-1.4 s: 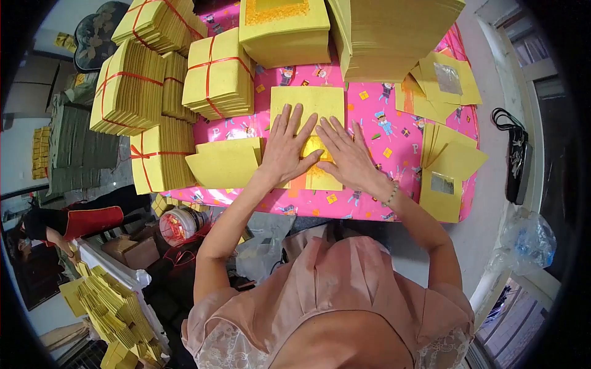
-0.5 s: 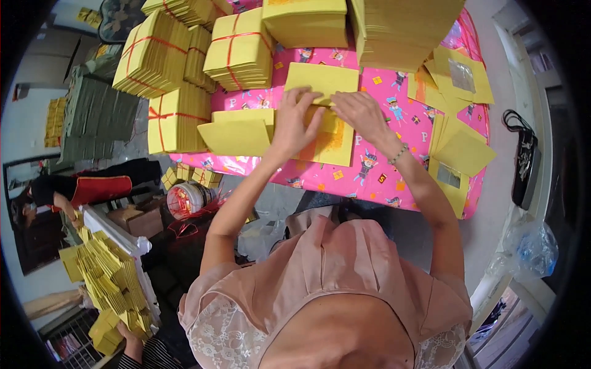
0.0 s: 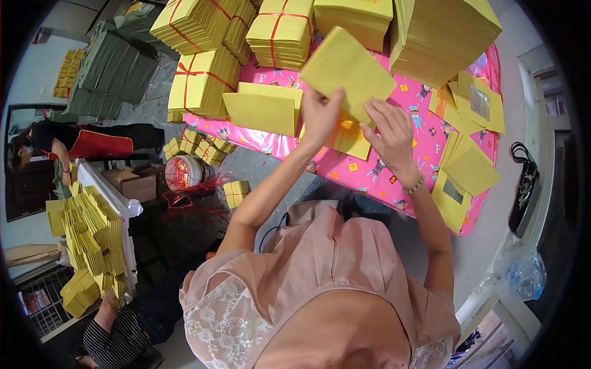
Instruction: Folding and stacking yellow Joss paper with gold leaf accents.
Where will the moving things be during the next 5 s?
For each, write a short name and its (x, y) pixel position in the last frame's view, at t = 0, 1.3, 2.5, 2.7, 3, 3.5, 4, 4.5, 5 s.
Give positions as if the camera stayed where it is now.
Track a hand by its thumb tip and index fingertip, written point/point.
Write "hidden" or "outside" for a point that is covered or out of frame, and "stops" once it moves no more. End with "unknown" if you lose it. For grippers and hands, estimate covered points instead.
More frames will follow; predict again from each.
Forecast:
yellow gold-leaf joss paper sheets: (348, 74) (267, 108) (264, 106) (270, 105) stops
yellow gold-leaf joss paper sheets: (345, 132) (345, 132) (345, 132) (345, 132) (345, 132) (345, 102) (346, 101) (346, 100) (348, 96)
left hand: (340, 87)/(334, 82) (262, 117)/(255, 112) (263, 118)/(233, 106) (276, 122)/(268, 101) (278, 121)/(275, 101) (284, 121)/(272, 96) (311, 133)/(315, 119) (316, 134)/(315, 125) (329, 113)/(334, 91)
right hand: (365, 122)/(369, 105) (305, 90)/(299, 82) (284, 134)/(280, 107) (284, 132)/(282, 108) (324, 125)/(327, 108) (348, 148)/(351, 141) (351, 140)/(352, 139) (351, 138)/(353, 137) (365, 95)/(371, 97)

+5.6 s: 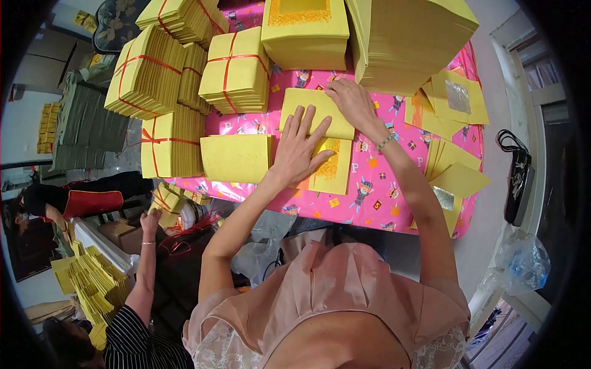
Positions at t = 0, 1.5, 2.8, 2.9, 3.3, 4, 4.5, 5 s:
yellow gold-leaf joss paper sheets: (318, 113) (318, 114) (235, 158) stops
yellow gold-leaf joss paper sheets: (328, 166) (328, 166) (328, 166) (328, 166) (328, 166) (328, 166) (328, 166) (314, 138)
left hand: (331, 152)/(330, 118) (328, 153)/(320, 116) (233, 166)/(212, 164) (235, 165)/(212, 163) (239, 167)/(203, 167) (255, 169)/(234, 152) (259, 175)/(246, 154) (291, 181)/(292, 172)
right hand: (328, 91)/(330, 86) (333, 155)/(332, 128) (255, 145)/(258, 126) (256, 145)/(259, 128) (259, 142)/(261, 126) (281, 151)/(283, 133) (328, 187)/(328, 173) (328, 175)/(330, 173)

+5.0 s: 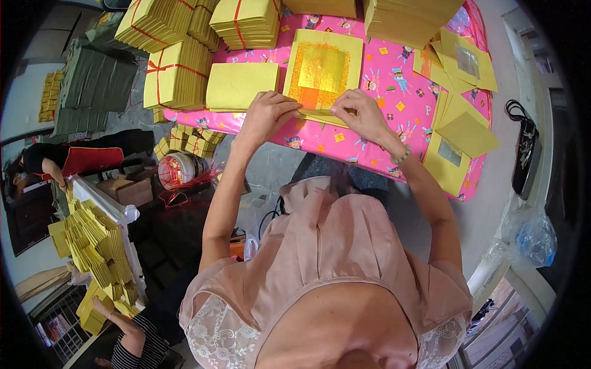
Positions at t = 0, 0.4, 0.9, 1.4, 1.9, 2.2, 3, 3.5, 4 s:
yellow gold-leaf joss paper sheets: (322, 72) (322, 69) (326, 52) (326, 53) (327, 52) (327, 52) (326, 51) (324, 45) (245, 80)
left hand: (296, 114)/(297, 106) (296, 110)/(298, 102) (340, 94)/(338, 59) (343, 88)/(339, 56) (342, 89)/(339, 59) (342, 92)/(339, 60) (329, 81)/(321, 58) (325, 52)/(315, 49) (242, 95)/(223, 89)
right hand: (335, 111)/(337, 111) (334, 108)/(339, 107) (345, 36)/(352, 39) (339, 39)/(342, 36) (342, 47)/(344, 36) (341, 101)/(343, 73) (344, 83)/(343, 67) (348, 75)/(348, 62) (272, 66)/(276, 50)

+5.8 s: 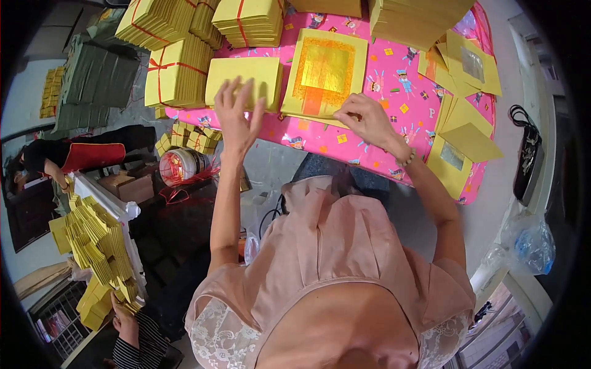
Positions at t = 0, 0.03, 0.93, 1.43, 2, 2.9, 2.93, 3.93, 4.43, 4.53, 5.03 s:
yellow gold-leaf joss paper sheets: (324, 74) (326, 74) (327, 72) (326, 71) (326, 72) (327, 42) (328, 42) (332, 42) stops
left hand: (263, 100)/(250, 79) (266, 100)/(256, 80) (292, 115)/(295, 103) (298, 118)/(301, 103) (299, 113)/(300, 105) (342, 91)/(336, 56) (343, 90)/(336, 56) (342, 95)/(338, 61) (338, 92)/(332, 61) (337, 93)/(330, 61) (325, 82)/(313, 66)
right hand: (339, 117)/(341, 115) (339, 116)/(342, 115) (338, 112)/(342, 114) (338, 112)/(343, 113) (338, 118)/(341, 112) (346, 41)/(348, 34) (346, 41)/(347, 35) (343, 94)/(347, 68) (340, 99)/(340, 71) unknown

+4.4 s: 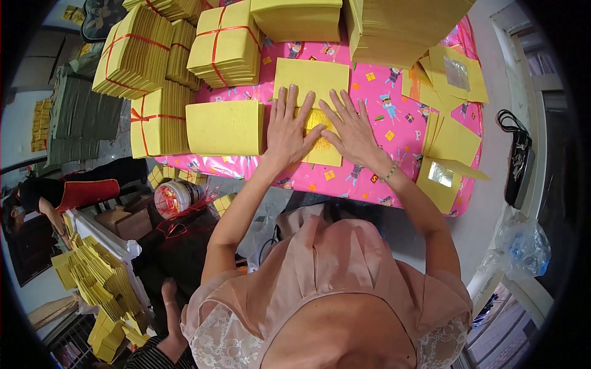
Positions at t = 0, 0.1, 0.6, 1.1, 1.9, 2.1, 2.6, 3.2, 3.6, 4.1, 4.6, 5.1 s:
yellow gold-leaf joss paper sheets: (311, 84) (312, 86) (310, 84) (302, 76) (226, 131) (224, 133) (224, 126) stops
yellow gold-leaf joss paper sheets: (317, 134) (317, 134) (317, 134) (317, 134) (317, 134) (317, 134) (317, 134) (308, 110) (307, 108) (310, 105) (311, 86) (312, 88)
left hand: (322, 125)/(314, 93) (321, 127)/(312, 94) (309, 117)/(294, 102) (297, 90)/(284, 80) (227, 140)/(201, 141) (231, 142)/(212, 131) (239, 141)/(227, 124) (273, 149)/(272, 133) (286, 153)/(286, 143) (289, 131)/(296, 113) (331, 118)/(323, 86) unknown

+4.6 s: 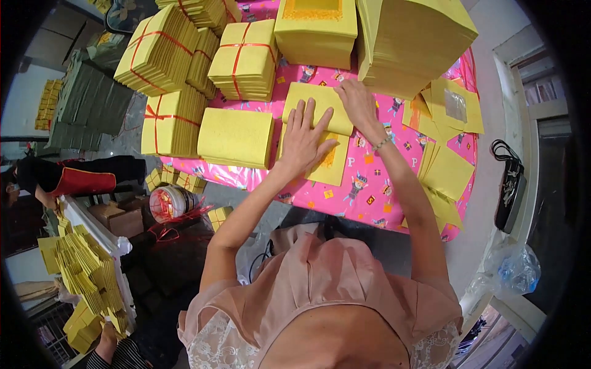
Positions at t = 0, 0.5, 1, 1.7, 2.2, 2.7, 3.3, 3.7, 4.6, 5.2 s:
yellow gold-leaf joss paper sheets: (319, 108) (320, 109) (321, 108) (321, 111) (318, 112) (234, 138) (231, 144) stops
yellow gold-leaf joss paper sheets: (326, 160) (326, 160) (326, 160) (326, 160) (326, 160) (326, 160) (326, 160) (326, 160) (326, 160) (315, 128)
right hand: (336, 88)/(343, 88) (337, 90)/(341, 90) (330, 144)/(331, 120) (329, 142)/(330, 119) (336, 129)/(337, 118) (268, 133)/(287, 100) (260, 137)/(277, 105) (292, 150)/(296, 130) (323, 175)/(327, 170) (326, 166)/(328, 162)

